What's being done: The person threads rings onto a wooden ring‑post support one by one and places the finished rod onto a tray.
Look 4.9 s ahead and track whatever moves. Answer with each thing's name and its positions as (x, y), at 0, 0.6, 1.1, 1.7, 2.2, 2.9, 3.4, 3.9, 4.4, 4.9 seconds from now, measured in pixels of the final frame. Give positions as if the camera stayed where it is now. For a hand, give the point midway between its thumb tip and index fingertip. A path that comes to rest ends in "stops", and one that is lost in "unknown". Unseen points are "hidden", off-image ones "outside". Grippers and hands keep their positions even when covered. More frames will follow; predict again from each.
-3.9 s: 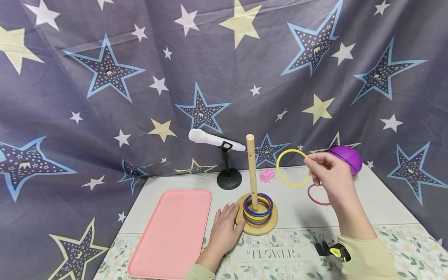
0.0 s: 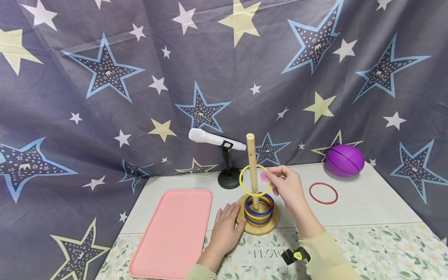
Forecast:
yellow ring: (255, 180) (258, 188) (258, 191) (259, 199) (259, 204) stops
right hand: (261, 172) (263, 180) (264, 183) (264, 189) (263, 193) (264, 196) (263, 195) (267, 191) (277, 185) (291, 183)

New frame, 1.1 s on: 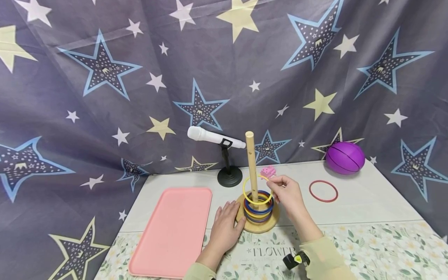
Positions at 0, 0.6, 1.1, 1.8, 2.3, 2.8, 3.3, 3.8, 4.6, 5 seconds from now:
yellow ring: (258, 190) (259, 198) (258, 202) stops
right hand: (263, 182) (263, 187) (263, 192) (263, 194) (263, 193) (267, 189) (276, 183) (291, 181) (313, 180) (318, 182)

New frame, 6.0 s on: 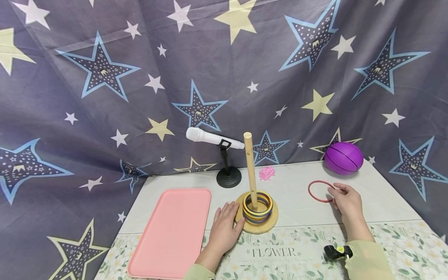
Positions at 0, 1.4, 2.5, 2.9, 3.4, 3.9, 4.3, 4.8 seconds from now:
red ring: (322, 191) (320, 191) (317, 201) (318, 200) (318, 198) (314, 192) (311, 185) (305, 179)
right hand: (326, 186) (325, 192) (322, 197) (322, 195) (322, 193) (319, 187) (315, 180) (311, 173)

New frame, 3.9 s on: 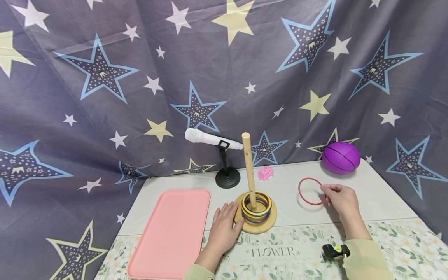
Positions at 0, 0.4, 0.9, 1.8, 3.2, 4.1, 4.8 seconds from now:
red ring: (312, 191) (309, 185) (303, 178) (293, 165) (260, 148) (247, 152) (250, 169)
right hand: (317, 186) (313, 180) (309, 172) (300, 158) (268, 139) (255, 144) (257, 161)

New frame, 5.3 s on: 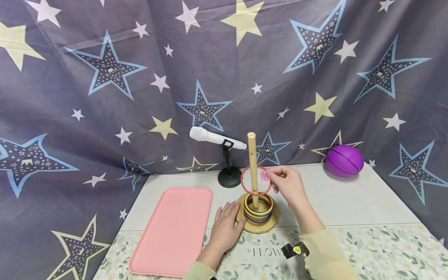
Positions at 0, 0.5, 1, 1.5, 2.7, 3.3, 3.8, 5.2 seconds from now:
red ring: (256, 180) (258, 191) (259, 197) (259, 201) stops
right hand: (262, 172) (263, 182) (264, 188) (264, 193) (264, 194) (264, 193) (265, 189) (249, 181)

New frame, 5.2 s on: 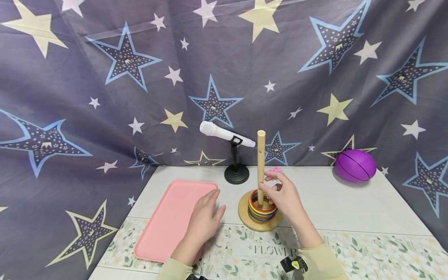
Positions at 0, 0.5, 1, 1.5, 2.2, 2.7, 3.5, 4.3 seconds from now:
yellow ring: (262, 205) (262, 205) (262, 205) (261, 204) (247, 199) (223, 201) (201, 205) (195, 207)
red ring: (262, 201) (262, 201) (262, 201) (261, 201) (247, 196) (222, 198) (201, 202) (195, 203)
wooden ring post with stacked rings: (260, 192) (261, 192) (261, 192) (261, 192) (246, 186) (221, 187) (198, 192) (190, 194)
left hand: (217, 196) (188, 195) (168, 197) (157, 201) (151, 208) (149, 211) stops
right hand: (256, 179) (253, 180) (250, 180) (249, 181) (235, 175) (209, 177) (187, 182) (179, 184)

